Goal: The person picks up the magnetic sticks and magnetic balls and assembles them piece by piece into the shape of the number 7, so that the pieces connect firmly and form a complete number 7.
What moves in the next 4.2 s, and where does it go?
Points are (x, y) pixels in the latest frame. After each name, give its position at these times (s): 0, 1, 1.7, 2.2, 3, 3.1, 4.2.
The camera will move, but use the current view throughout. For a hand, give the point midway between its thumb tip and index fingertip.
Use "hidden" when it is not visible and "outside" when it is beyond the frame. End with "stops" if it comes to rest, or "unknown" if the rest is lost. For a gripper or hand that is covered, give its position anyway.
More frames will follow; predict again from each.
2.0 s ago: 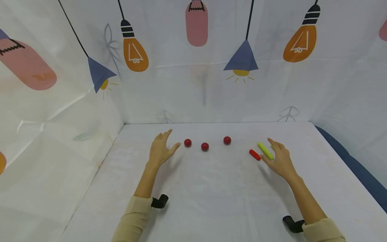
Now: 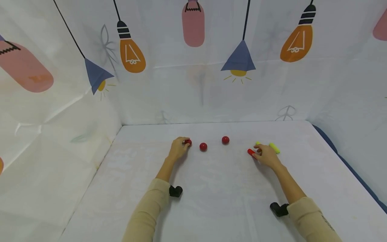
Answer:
red magnetic ball: (188, 143) (187, 143) (187, 144) (187, 147) (187, 154) (188, 155) (196, 158)
left hand: (189, 142) (189, 142) (188, 143) (187, 146) (188, 155) (188, 155) (197, 160)

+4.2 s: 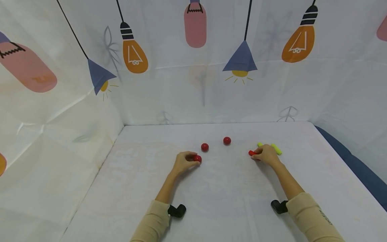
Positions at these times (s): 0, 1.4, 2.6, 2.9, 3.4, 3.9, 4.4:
short red magnetic stick: (253, 153) (253, 154) (232, 158) (228, 159) (223, 160) (219, 161) (217, 161)
right hand: (256, 158) (256, 157) (233, 161) (228, 162) (224, 163) (219, 164) (217, 164)

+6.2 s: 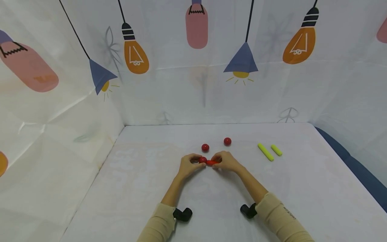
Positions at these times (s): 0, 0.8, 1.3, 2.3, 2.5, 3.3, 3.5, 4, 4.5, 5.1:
right hand: (213, 166) (218, 165) (218, 164) (229, 153) (232, 148) (231, 142) (230, 141) (228, 142) (229, 145) (231, 147)

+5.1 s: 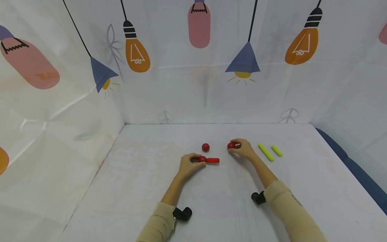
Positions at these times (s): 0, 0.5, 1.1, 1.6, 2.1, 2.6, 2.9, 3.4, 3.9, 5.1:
red magnetic ball: (231, 146) (232, 151) (232, 155) (231, 159) (231, 160) (229, 161) (229, 161) (228, 162) (226, 161) (224, 162)
right hand: (232, 147) (232, 151) (233, 157) (232, 161) (231, 162) (229, 163) (229, 163) (228, 163) (226, 164) (223, 164)

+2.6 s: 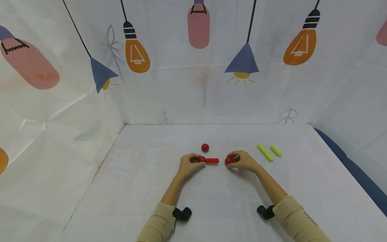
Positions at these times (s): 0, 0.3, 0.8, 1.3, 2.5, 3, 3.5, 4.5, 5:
right hand: (229, 163) (229, 163) (227, 163) (225, 164) (223, 164) (223, 164) (226, 163) (224, 154) (223, 153)

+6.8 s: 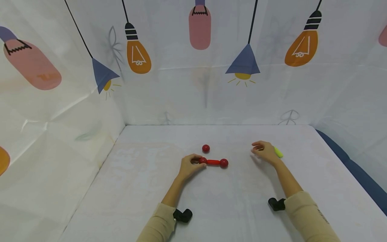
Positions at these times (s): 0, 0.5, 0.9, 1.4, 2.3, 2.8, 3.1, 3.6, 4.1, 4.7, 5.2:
long yellow-green magnetic stick: (266, 153) (266, 153) (266, 153) (265, 152) (264, 153) (260, 156) (258, 159) (252, 162) (247, 166) (240, 170) (235, 173)
right hand: (254, 149) (262, 149) (268, 150) (269, 154) (267, 154) (264, 157) (261, 159) (255, 162) (250, 166) (243, 170) (237, 172)

